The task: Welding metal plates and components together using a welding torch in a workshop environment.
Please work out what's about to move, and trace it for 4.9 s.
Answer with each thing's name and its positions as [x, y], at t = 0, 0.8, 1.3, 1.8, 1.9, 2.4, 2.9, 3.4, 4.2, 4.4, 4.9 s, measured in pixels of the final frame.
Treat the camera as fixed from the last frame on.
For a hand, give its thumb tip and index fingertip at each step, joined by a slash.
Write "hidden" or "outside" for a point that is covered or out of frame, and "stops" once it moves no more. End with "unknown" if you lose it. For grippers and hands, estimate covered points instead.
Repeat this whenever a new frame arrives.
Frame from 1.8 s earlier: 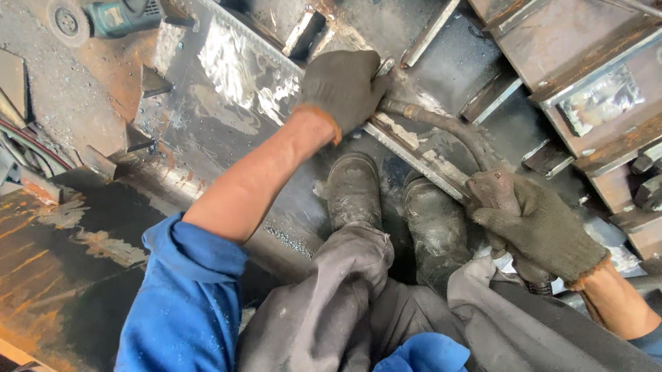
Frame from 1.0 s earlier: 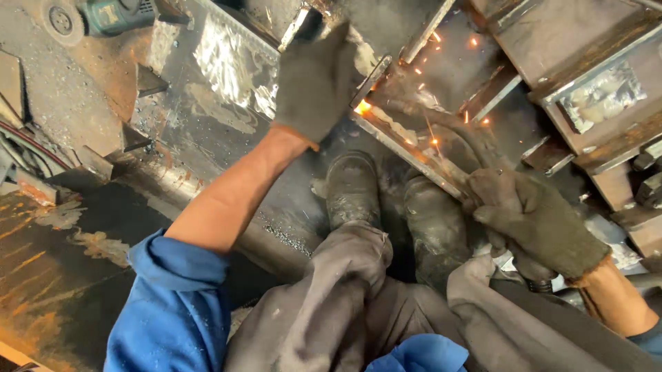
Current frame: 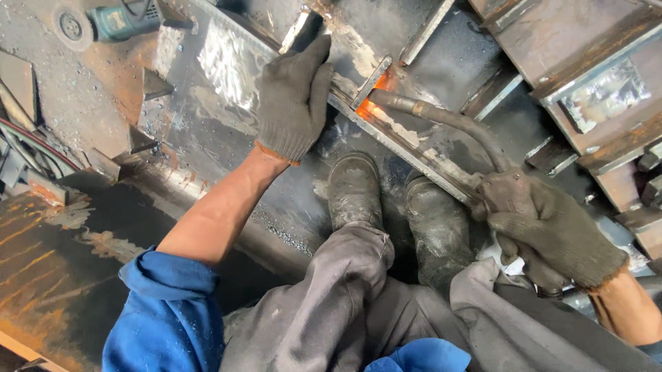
welding torch: [503, 168] [510, 165] [508, 166] [501, 165] [500, 167] [487, 169] [484, 167] [492, 175] [506, 203] [494, 208] [496, 229]
small shiny square steel plate: [605, 95] [605, 95] [605, 95] [605, 95] [605, 95] [605, 95] [605, 95] [605, 95] [605, 95] [605, 95] [464, 119]
left hand: [327, 64]/[325, 38] [319, 62]/[316, 39] [308, 87]/[309, 76] [313, 94]/[314, 74] [314, 95]/[316, 70] [313, 91]/[316, 76] [311, 88]/[314, 79] [312, 93]/[316, 85] [550, 155]/[557, 127] [589, 173]/[588, 143] [567, 143]/[650, 128]
right hand: [495, 222]/[485, 188] [505, 224]/[493, 214] [505, 224]/[495, 216] [502, 230]/[486, 220] [500, 230]/[485, 220] [487, 228]/[475, 223] [486, 232]/[472, 213] [494, 230]/[477, 207] [486, 207]/[478, 200] [477, 219]/[482, 210] [493, 238]/[492, 222]

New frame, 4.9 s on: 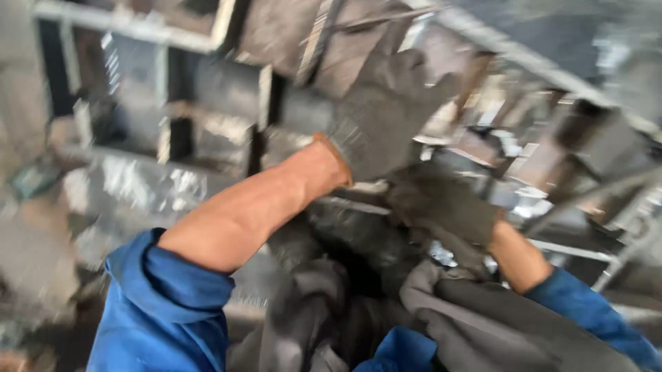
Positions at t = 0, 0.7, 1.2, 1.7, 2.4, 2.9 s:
welding torch: [409, 202] [458, 134] [544, 133] [512, 132] [465, 134] [464, 126]
small shiny square steel plate: [324, 136] [228, 196] [268, 163] [264, 170] [274, 191] [275, 191]
left hand: [401, 114]/[445, 79] [198, 202]/[210, 188] [262, 175]/[273, 154] [252, 177]/[270, 164] [282, 210]/[286, 190] [279, 210]/[288, 188]
right hand: [409, 211]/[404, 197] [470, 202]/[463, 197] [533, 198]/[541, 173] [526, 185]/[523, 160] [488, 179]/[483, 167] [491, 174]/[484, 163]

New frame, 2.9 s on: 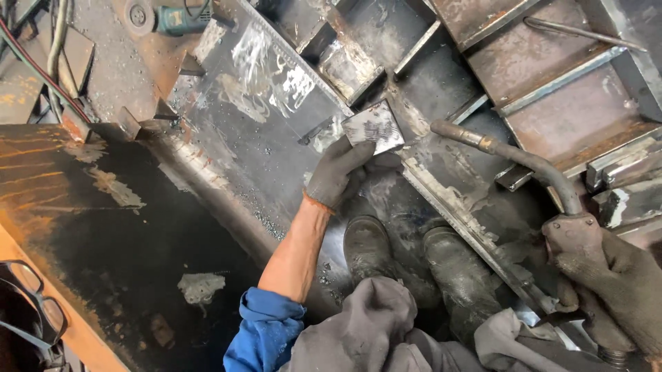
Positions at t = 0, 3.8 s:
small shiny square steel plate: [373, 128] [392, 88]
left hand: [367, 145]/[382, 135] [386, 115]/[379, 83]

